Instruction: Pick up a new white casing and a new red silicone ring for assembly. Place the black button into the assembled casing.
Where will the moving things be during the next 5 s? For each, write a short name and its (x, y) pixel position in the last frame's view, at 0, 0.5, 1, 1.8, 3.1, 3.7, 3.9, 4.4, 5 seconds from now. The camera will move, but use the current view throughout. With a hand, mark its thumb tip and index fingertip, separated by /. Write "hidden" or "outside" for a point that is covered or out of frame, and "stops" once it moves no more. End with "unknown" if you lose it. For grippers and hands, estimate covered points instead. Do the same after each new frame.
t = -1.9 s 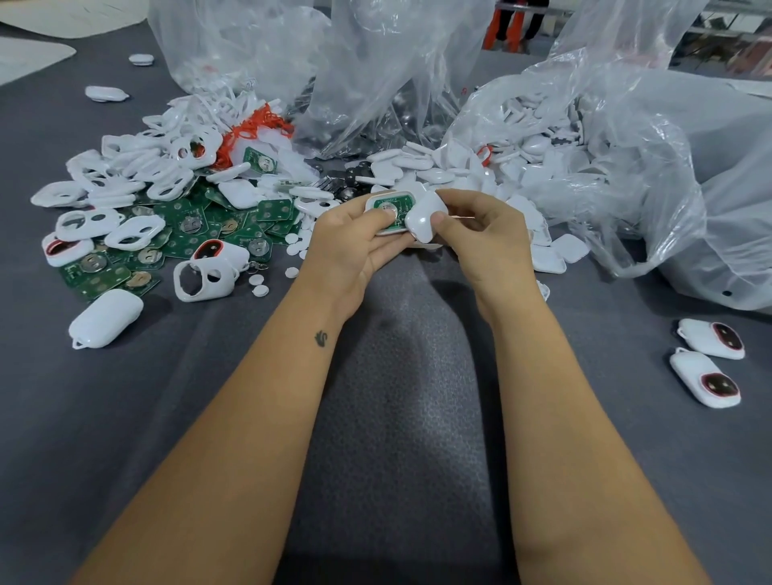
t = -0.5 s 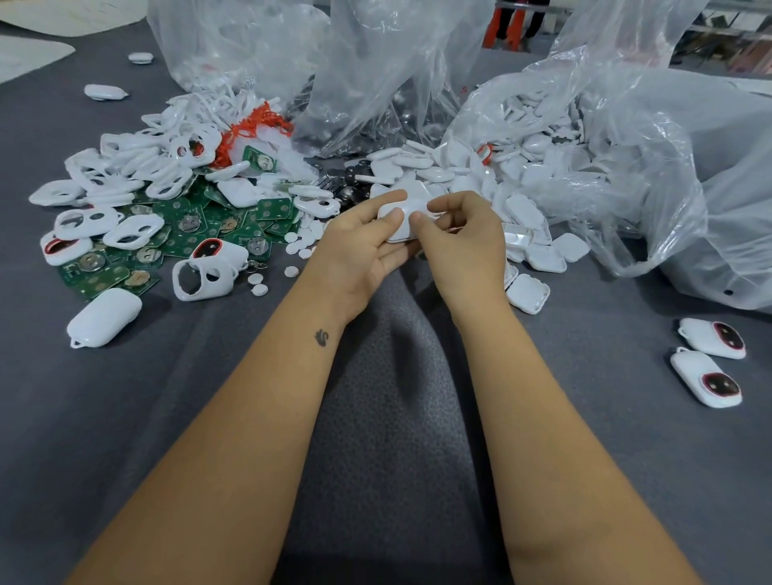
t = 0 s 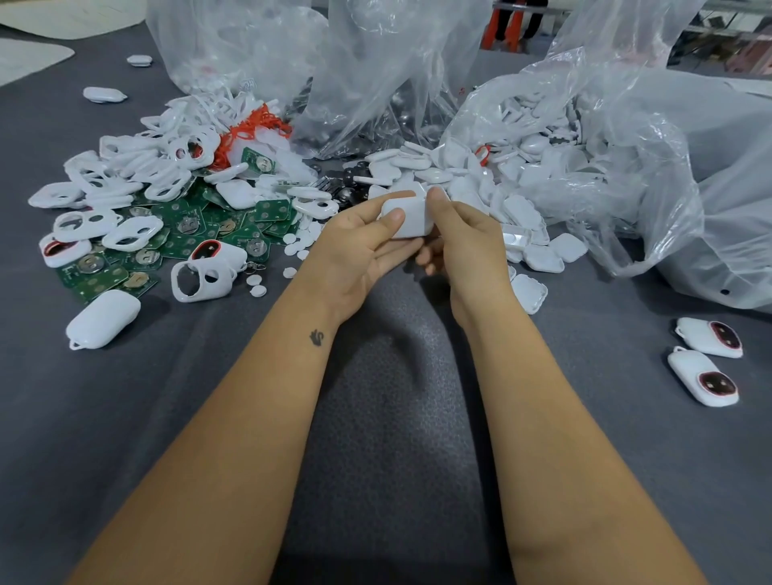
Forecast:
white casing with circuit board and red-rimmed black face: (410, 217) (410, 214) (413, 217) (406, 213) (398, 205) (398, 197) (393, 199) (413, 203) (401, 230)
white back cover: (409, 216) (410, 213) (412, 215) (406, 210) (398, 202) (398, 195) (393, 204) (415, 200) (401, 230)
left hand: (401, 213)/(416, 196) (399, 211)/(406, 196) (403, 214)/(412, 199) (391, 197)/(401, 200) (388, 214)/(392, 204) (396, 212)/(398, 199) (401, 213)/(395, 175) (402, 203)/(404, 183) (392, 210)/(402, 207)
right hand: (431, 190)/(415, 217) (431, 196)/(414, 207) (434, 198)/(409, 212) (415, 201)/(401, 197) (416, 201)/(402, 232) (409, 209)/(401, 212) (402, 218)/(406, 189) (408, 207)/(415, 200) (403, 209)/(398, 218)

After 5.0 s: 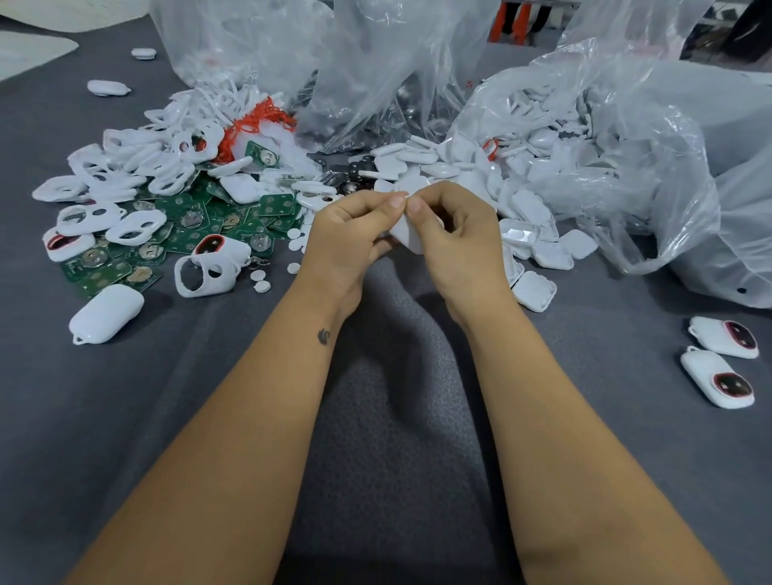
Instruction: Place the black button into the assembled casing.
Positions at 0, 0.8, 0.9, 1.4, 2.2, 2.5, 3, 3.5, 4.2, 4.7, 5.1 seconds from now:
white casing with circuit board and red-rimmed black face: (407, 226) (425, 181) (418, 189) (406, 196) hidden hidden (405, 194) (405, 195) (394, 195) (406, 191) (410, 185)
white back cover: (407, 226) (425, 180) (416, 189) hidden hidden hidden (405, 193) (405, 194) (394, 194) (406, 190) (410, 184)
left hand: (398, 205)/(408, 202) (403, 201)/(407, 175) (396, 193)/(408, 177) (384, 190)/(392, 174) (379, 186)/(401, 220) (367, 181)/(399, 214) (394, 196)/(402, 179) (395, 204)/(393, 182) (401, 207)/(404, 187) (396, 188)/(424, 199) (411, 198)/(418, 181)
right hand: (409, 204)/(404, 213) (425, 198)/(451, 163) (429, 198)/(432, 175) (419, 192)/(402, 190) (385, 199)/(383, 252) (374, 202)/(362, 235) (413, 204)/(414, 183) (425, 214)/(412, 210) (416, 204)/(405, 203) (403, 204)/(422, 193) (427, 203)/(418, 183)

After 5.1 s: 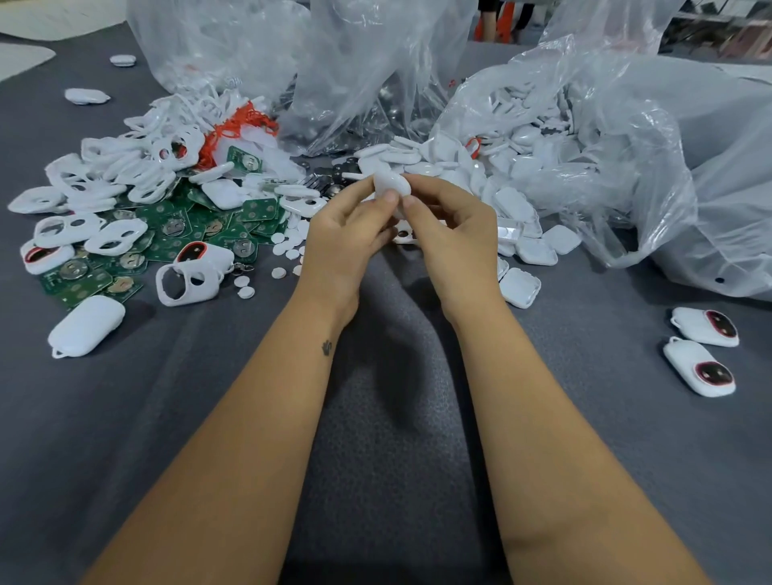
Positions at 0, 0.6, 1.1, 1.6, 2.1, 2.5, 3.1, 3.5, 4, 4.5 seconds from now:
white casing with circuit board and red-rimmed black face: (391, 186) (413, 198) (416, 203) (414, 197) (390, 190) (390, 199) (384, 208) (394, 203) (388, 202) (566, 245)
white back cover: (391, 185) (413, 197) (416, 201) (414, 195) (390, 189) (390, 199) (384, 208) (394, 203) (385, 201) (566, 245)
left hand: (392, 199)/(399, 182) (393, 194)/(401, 177) (396, 202)/(402, 185) (405, 218)/(395, 180) (395, 209)/(372, 192) (398, 211)/(391, 177) (386, 219)/(391, 196) (395, 213)/(395, 192) (389, 211)/(415, 208) (535, 272)/(589, 269)
right hand: (408, 204)/(399, 184) (426, 200)/(415, 181) (429, 198)/(413, 193) (435, 194)/(416, 169) (415, 208)/(408, 175) (409, 208)/(398, 186) (394, 227)/(388, 202) (414, 204)/(406, 185) (385, 225)/(394, 183) (557, 252)/(563, 236)

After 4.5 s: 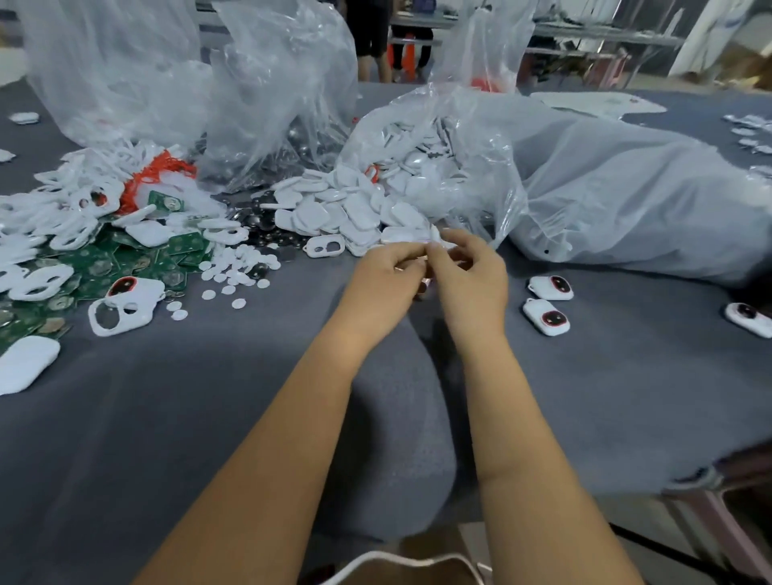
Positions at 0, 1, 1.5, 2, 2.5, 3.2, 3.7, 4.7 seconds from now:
white casing with circuit board and red-rimmed black face: (435, 239) (504, 290) stops
white front casing with two holes: (121, 314) (121, 314) (121, 314) (198, 281) (271, 251) (219, 229) (165, 164) (169, 160)
left hand: (417, 262)/(450, 253) (257, 262)/(280, 248) (197, 297)/(194, 267) (156, 264)/(175, 196) (263, 264)/(264, 197) (217, 219)/(226, 201) (171, 165)/(184, 175) (185, 169)/(205, 163)
right hand: (431, 245)/(434, 232) (285, 244)/(283, 233) (267, 251)/(259, 254) (305, 240)/(286, 229) (288, 234)/(276, 228) (276, 240)/(266, 245) (273, 255)/(264, 264) (276, 250)/(267, 261)

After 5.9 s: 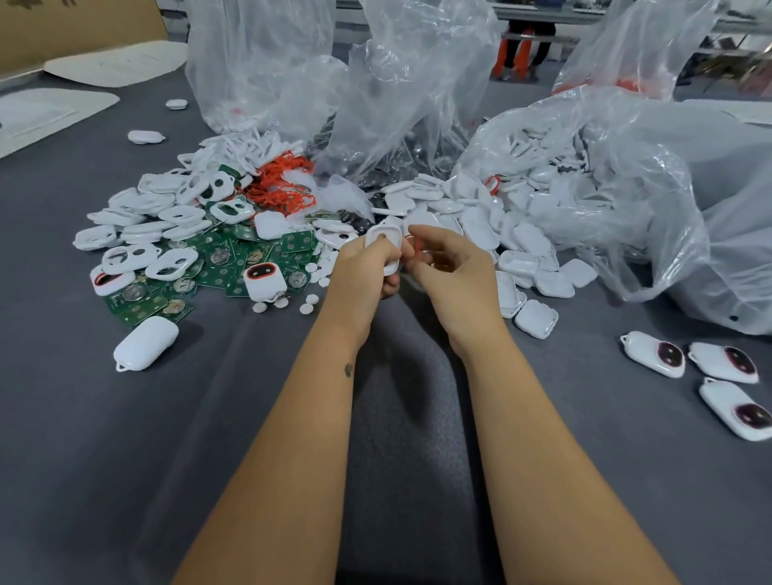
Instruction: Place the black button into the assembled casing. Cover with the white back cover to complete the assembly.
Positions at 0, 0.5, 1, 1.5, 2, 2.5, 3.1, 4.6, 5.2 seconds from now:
white front casing with two holes: (384, 247) (387, 238) (377, 233) (380, 238) (377, 237) (380, 233) (369, 240) (398, 242) (415, 233)
red silicone ring: (409, 245) (432, 246) (425, 232) (416, 233) (406, 234) (413, 238) (424, 218) (406, 236) (438, 217)
left hand: (397, 258)/(412, 257) (392, 232)/(406, 188) (389, 236)/(403, 229) (397, 230)/(410, 222) (402, 234)/(410, 229) (400, 238)/(414, 229) (380, 227)/(399, 223) (399, 233)/(410, 213) (410, 238)/(430, 234)
right hand: (412, 267)/(409, 229) (437, 249)/(439, 231) (426, 248)/(426, 228) (411, 251)/(403, 237) (404, 252)/(411, 219) (410, 252)/(413, 216) (418, 240)/(426, 205) (401, 251)/(411, 233) (435, 236)/(428, 226)

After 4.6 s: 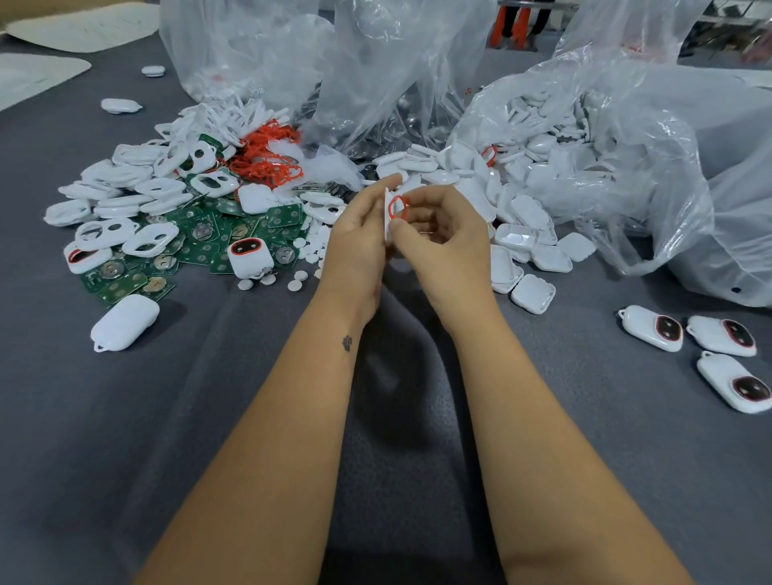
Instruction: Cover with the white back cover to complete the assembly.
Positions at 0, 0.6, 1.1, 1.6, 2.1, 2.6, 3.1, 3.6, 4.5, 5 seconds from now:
white front casing with two holes: (390, 215) (407, 204) (405, 195) (416, 200) (413, 187) (428, 192) (432, 196) (408, 195) stops
red silicone ring: (398, 207) (432, 186) (432, 207) (437, 201) (443, 205) (438, 206) (442, 207) (418, 203) (418, 205) (422, 211)
left hand: (391, 205)/(402, 183) (403, 209)/(423, 205) (404, 207)/(418, 193) (406, 207)/(422, 199) (404, 205)/(420, 182) (421, 213)/(436, 188) (427, 219)/(437, 192) (405, 210)/(418, 193) (407, 212)/(416, 195) (408, 217)/(420, 203)
right hand: (393, 224)/(403, 204) (428, 207)/(421, 196) (439, 209)/(425, 197) (445, 201)/(444, 205) (437, 205)/(439, 205) (445, 201)/(451, 213) (447, 208)/(451, 198) (413, 218)/(418, 182) (410, 223)/(419, 193) (410, 223)/(424, 201)

